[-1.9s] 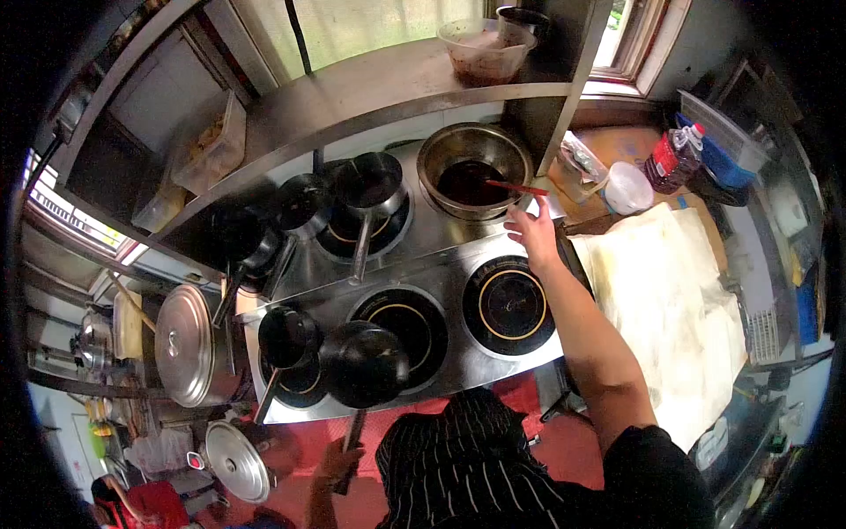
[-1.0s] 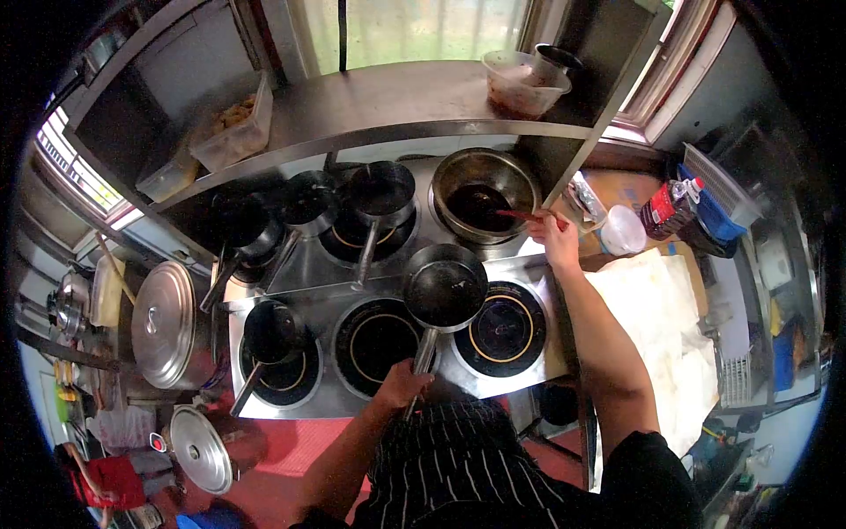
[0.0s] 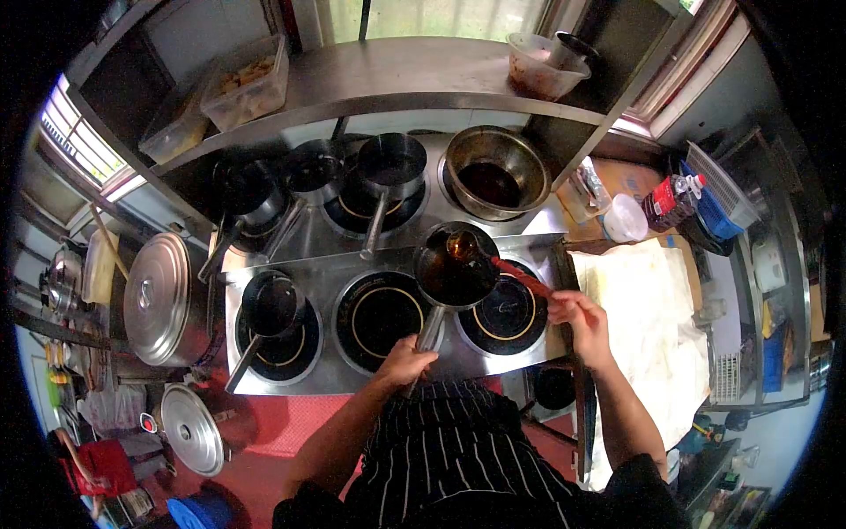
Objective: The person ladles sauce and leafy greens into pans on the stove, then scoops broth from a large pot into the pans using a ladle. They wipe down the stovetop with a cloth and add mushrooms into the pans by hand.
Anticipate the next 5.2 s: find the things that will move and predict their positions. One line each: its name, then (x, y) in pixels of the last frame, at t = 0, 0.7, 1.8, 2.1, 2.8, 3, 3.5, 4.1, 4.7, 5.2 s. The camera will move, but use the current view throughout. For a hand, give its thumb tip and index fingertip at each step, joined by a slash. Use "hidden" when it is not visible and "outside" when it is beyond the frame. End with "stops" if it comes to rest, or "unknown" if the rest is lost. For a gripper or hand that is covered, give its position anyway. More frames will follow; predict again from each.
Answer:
steel saucepan: (456, 266) (470, 280) (503, 311) stops
steel saucepan: (272, 304) (272, 304) (271, 303) (272, 304) (399, 302) (433, 292) (435, 293) (414, 301) (386, 323) (387, 319)
small red-handled ladle: (504, 267) (536, 186) (513, 202) (514, 201) (527, 205) (523, 225) (483, 296) (531, 196) (511, 201) (511, 201)
left hand: (439, 355)/(432, 353) (433, 366)/(424, 355) (253, 378)/(236, 365) (270, 378)/(265, 373) (391, 396)/(387, 388) (419, 389)/(411, 378) (421, 389)/(414, 376) (393, 395)/(386, 379) (372, 403)/(366, 393) (370, 385)/(365, 377)
right hand: (566, 304)/(557, 296) (603, 205)/(587, 202) (556, 198)/(544, 202) (560, 198)/(548, 202) (592, 219)/(576, 219) (610, 252)/(585, 251) (549, 325)/(538, 323) (591, 222)/(576, 217) (498, 306)/(492, 321) (447, 358)/(445, 359)

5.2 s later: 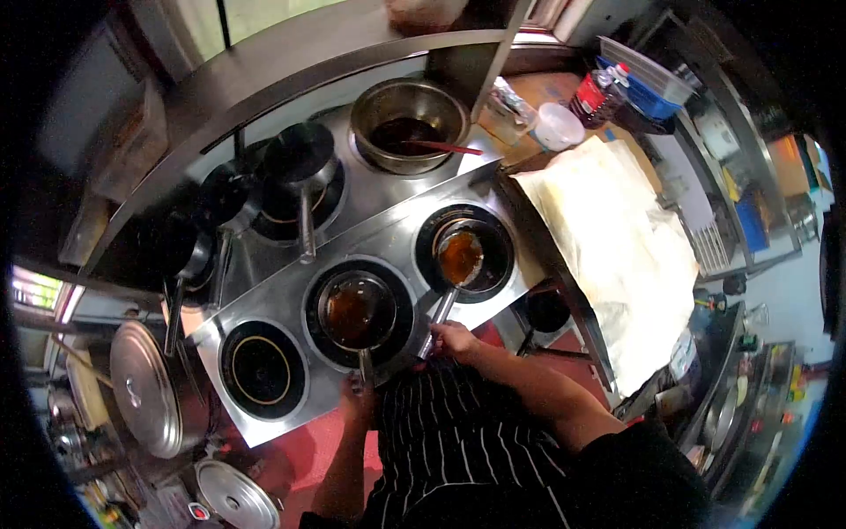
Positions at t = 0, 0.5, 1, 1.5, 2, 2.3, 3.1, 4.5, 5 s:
large cream cloth: (615, 258) (615, 258) (616, 259) (633, 257) (636, 215) stops
bunch of leafy greens: hidden hidden hidden hidden hidden (625, 325) (594, 259) (468, 246) (468, 246)
left hand: (368, 383)/(360, 376) (390, 371)/(388, 360) (459, 330)/(453, 328) (452, 330)/(450, 333) (462, 336)/(466, 335) (455, 334)/(461, 331) (430, 370)/(428, 368) (419, 372)/(421, 374) (422, 375)/(424, 377)
right hand: (430, 326)/(428, 327) (502, 328)/(494, 330) (636, 384)/(623, 384) (702, 335)/(691, 336) (655, 310)/(654, 327) (640, 318)/(645, 326) (621, 244)/(615, 239) (625, 277)/(634, 264) (663, 271)/(661, 270)

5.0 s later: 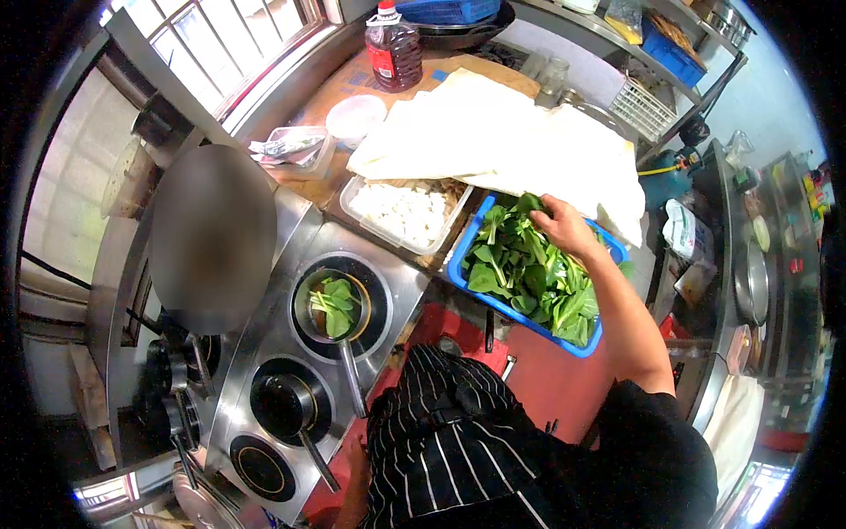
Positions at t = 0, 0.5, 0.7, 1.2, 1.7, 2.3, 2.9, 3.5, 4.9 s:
bunch of leafy greens: (531, 208) (507, 223) (506, 218) (554, 186) (319, 322) (278, 406) stops
left hand: (351, 435)/(360, 433) (351, 441)/(360, 439) (351, 445)/(361, 442) (340, 442)/(348, 436) (302, 470)/(294, 468) (327, 470)/(322, 467) (325, 459)/(330, 462) (357, 495)/(364, 491) outside
right hand: (535, 216)/(537, 212) (511, 242)/(495, 223) (514, 233)/(499, 219) (548, 185)/(547, 189) (297, 325)/(307, 332) (267, 401)/(268, 389) (349, 391)/(360, 376) (337, 417)/(352, 412) (221, 506)/(226, 487)

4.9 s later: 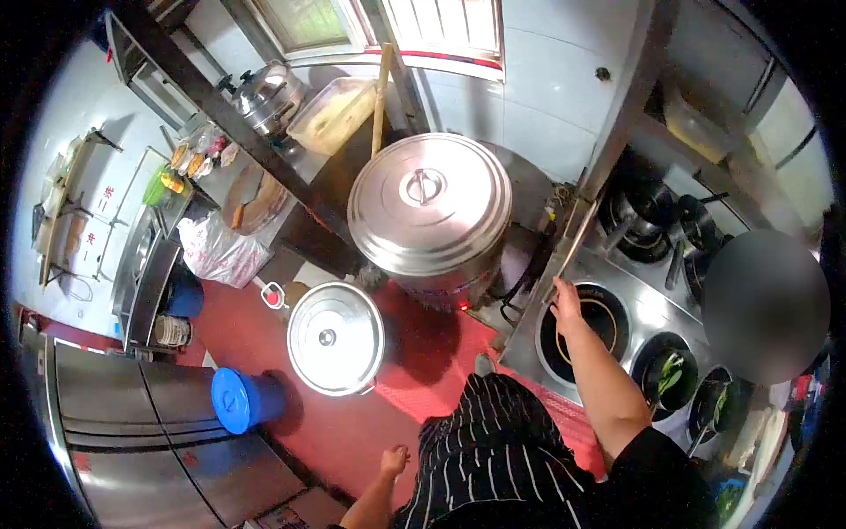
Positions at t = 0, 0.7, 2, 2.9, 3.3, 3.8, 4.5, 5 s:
long steel ladle: (576, 242) (591, 224) (490, 219) (428, 233) (431, 245) (534, 350) (667, 454) (672, 456)
large steel pot lid: (428, 202) (428, 202) (311, 237) (294, 364) (305, 332) (320, 308) (346, 303) (340, 300)
left hand: (403, 448)/(407, 448) (391, 222)/(393, 224) (314, 221)/(320, 234) (282, 351)/(291, 359) (293, 324)/(301, 332) (317, 311)/(324, 320) (346, 315)/(353, 323) (337, 302)/(345, 311)
right hand: (554, 278)/(566, 282) (557, 269)/(558, 274) (507, 290)/(516, 294) (439, 259)/(442, 263) (450, 303)/(452, 313) (523, 447)/(519, 447) (613, 513)/(607, 518) (619, 517)/(627, 515)

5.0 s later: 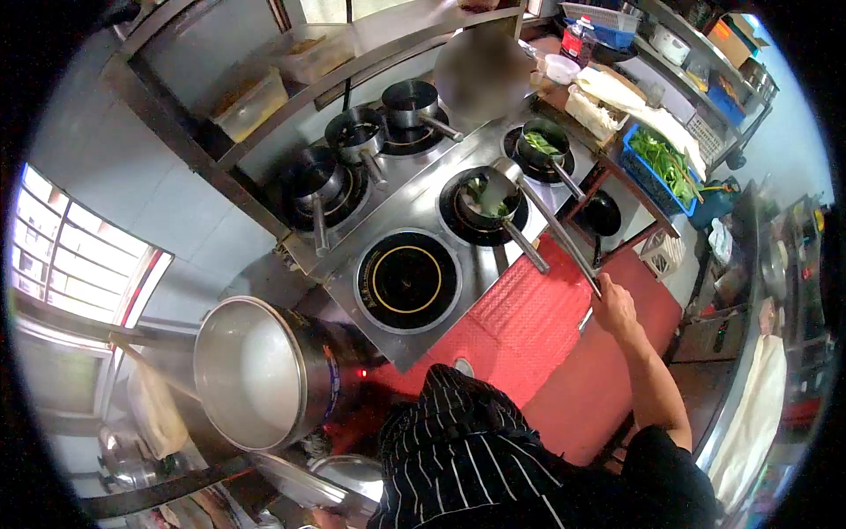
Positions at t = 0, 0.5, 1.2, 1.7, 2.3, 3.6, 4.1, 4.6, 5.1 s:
long steel ladle: (553, 225) (484, 218) (256, 362) (263, 384) (326, 372) (555, 226) (492, 236) (264, 371) (263, 382)
large steel pot lid: (311, 487) (306, 492) (335, 519) (348, 526) (315, 510) (304, 485) (304, 487) (314, 500) (336, 523)
left hand: (311, 491)/(322, 486) (299, 498)/(310, 493) outside outside (311, 516)/(320, 514) (318, 504)/(317, 496) (296, 497)/(305, 492) (300, 516)/(311, 517) outside
right hand: (598, 294)/(600, 283) (550, 321)/(549, 311) (285, 358)/(290, 354) (294, 386)/(300, 383) (397, 400)/(402, 396) (585, 298)/(593, 290) (564, 323)/(556, 319) (310, 383)/(324, 378) (286, 381)/(293, 378)

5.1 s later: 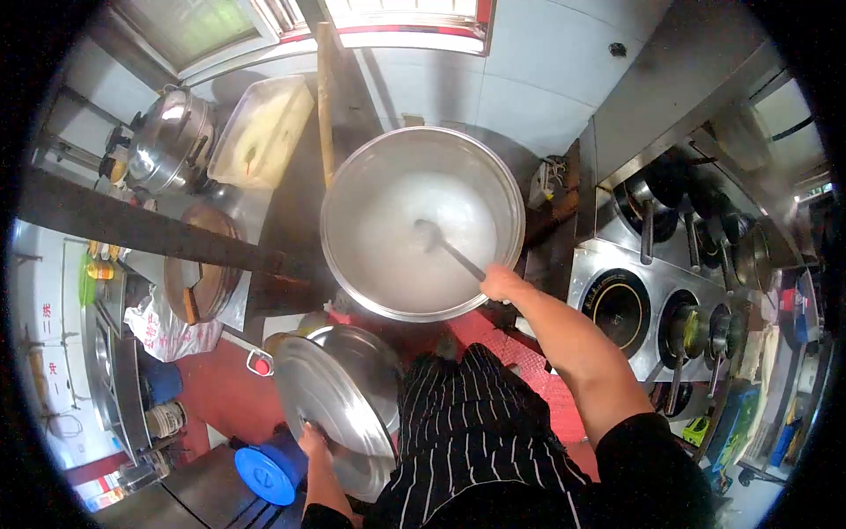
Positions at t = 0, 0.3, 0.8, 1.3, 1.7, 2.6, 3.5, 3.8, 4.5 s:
long steel ladle: (457, 257) (473, 276) (565, 352) (680, 404) (737, 402) (743, 400) (497, 247) (464, 255) (562, 327)
large steel pot lid: (334, 413) (329, 406) (331, 379) (401, 384) (433, 379) (411, 379) (330, 394) (334, 411) (329, 377)
left hand: (305, 419)/(316, 425) (305, 417)/(316, 421) (327, 389)/(334, 395) (436, 376)/(433, 380) (473, 377)/(467, 380) (431, 382)/(431, 381) (302, 401)/(314, 406) (304, 419)/(317, 425) (319, 387)/(325, 389)
right hand: (487, 286)/(493, 288) (512, 312)/(515, 319) (598, 424)/(591, 424) (666, 469)/(657, 463) (714, 438)/(710, 442) (717, 430)/(720, 429) (529, 288)/(532, 284) (500, 287)/(502, 285) (603, 393)/(597, 397)

